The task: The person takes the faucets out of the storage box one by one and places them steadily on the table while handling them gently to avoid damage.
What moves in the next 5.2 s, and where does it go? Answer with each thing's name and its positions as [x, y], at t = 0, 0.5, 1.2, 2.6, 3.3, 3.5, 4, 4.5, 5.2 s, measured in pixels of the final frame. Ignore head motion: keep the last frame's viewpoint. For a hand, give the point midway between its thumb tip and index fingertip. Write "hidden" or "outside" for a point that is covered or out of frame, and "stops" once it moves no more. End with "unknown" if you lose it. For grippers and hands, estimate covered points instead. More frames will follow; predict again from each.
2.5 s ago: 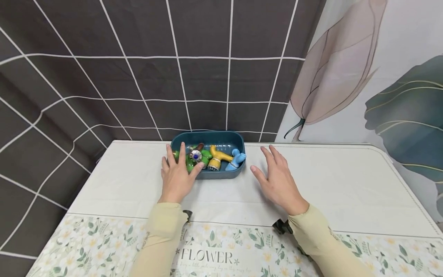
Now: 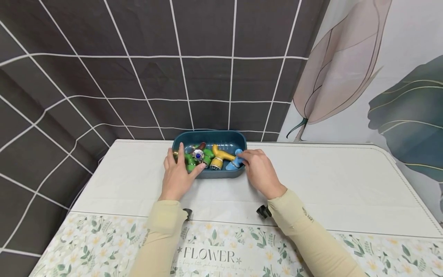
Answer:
light blue faucet: [237, 161] [236, 161] [237, 160] [244, 152] [255, 148] [259, 147] [263, 148] [263, 152] [262, 155]
right hand: [243, 158] [245, 158] [246, 158] [256, 153] [268, 149] [271, 148] [276, 148] [276, 151] [274, 154]

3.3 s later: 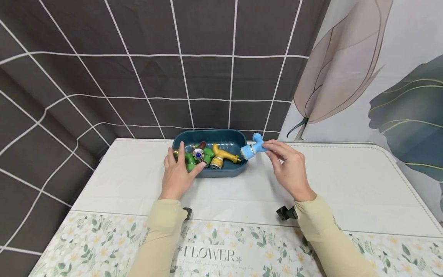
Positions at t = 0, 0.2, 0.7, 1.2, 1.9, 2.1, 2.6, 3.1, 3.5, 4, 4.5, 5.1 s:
light blue faucet: [255, 148] [259, 147] [263, 148] [264, 151] [262, 154] [262, 155] [261, 157] [262, 157] stops
right hand: [268, 149] [272, 147] [276, 147] [276, 151] [274, 154] [273, 154] [272, 156] [274, 158] [277, 161] [277, 164] [273, 167] [273, 169]

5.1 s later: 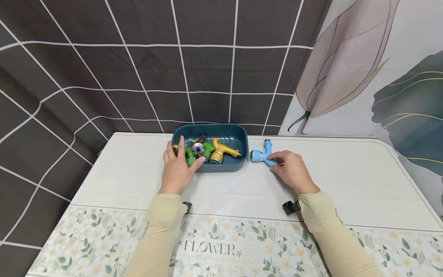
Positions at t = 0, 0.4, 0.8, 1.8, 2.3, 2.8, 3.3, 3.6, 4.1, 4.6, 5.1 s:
right hand: [274, 164] [273, 164] [274, 163] [275, 153] [271, 151] [269, 149] [260, 148] [253, 148] [244, 148] [236, 149] [230, 148]

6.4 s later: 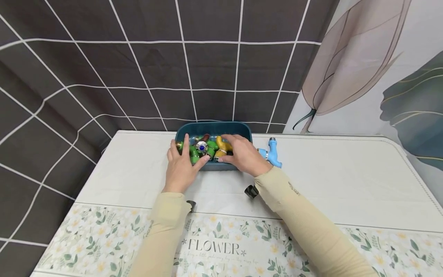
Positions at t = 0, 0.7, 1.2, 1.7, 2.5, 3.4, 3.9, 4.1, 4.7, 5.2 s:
yellow faucet: [224, 148] [224, 148] [223, 148] [222, 149] [223, 147] [223, 138] [224, 136] [224, 134] [226, 132] [228, 130]
right hand: [223, 148] [219, 147] [220, 151] [220, 153] [220, 153] [219, 144] [220, 143] [221, 142] [223, 140] [226, 139]

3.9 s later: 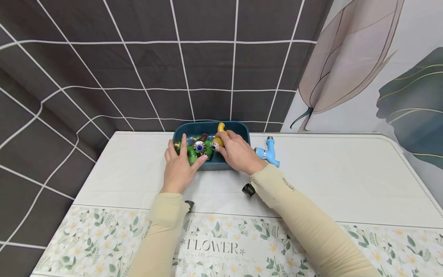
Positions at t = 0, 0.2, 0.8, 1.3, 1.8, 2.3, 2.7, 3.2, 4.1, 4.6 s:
yellow faucet: [221, 135] [221, 134] [223, 132] [225, 130] [231, 129] [237, 131] [244, 132] [253, 132] [268, 134] [277, 136]
right hand: [218, 142] [218, 142] [220, 140] [223, 138] [229, 139] [236, 141] [242, 141] [250, 140] [266, 141] [275, 140]

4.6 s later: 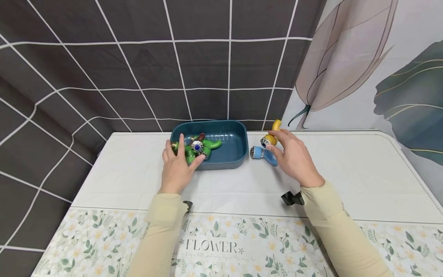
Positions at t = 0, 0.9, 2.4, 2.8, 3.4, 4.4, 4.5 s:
yellow faucet: [274, 135] [284, 137] [286, 143] stops
right hand: [272, 139] [282, 140] [285, 147] [285, 146] [286, 144] [288, 140] [288, 138]

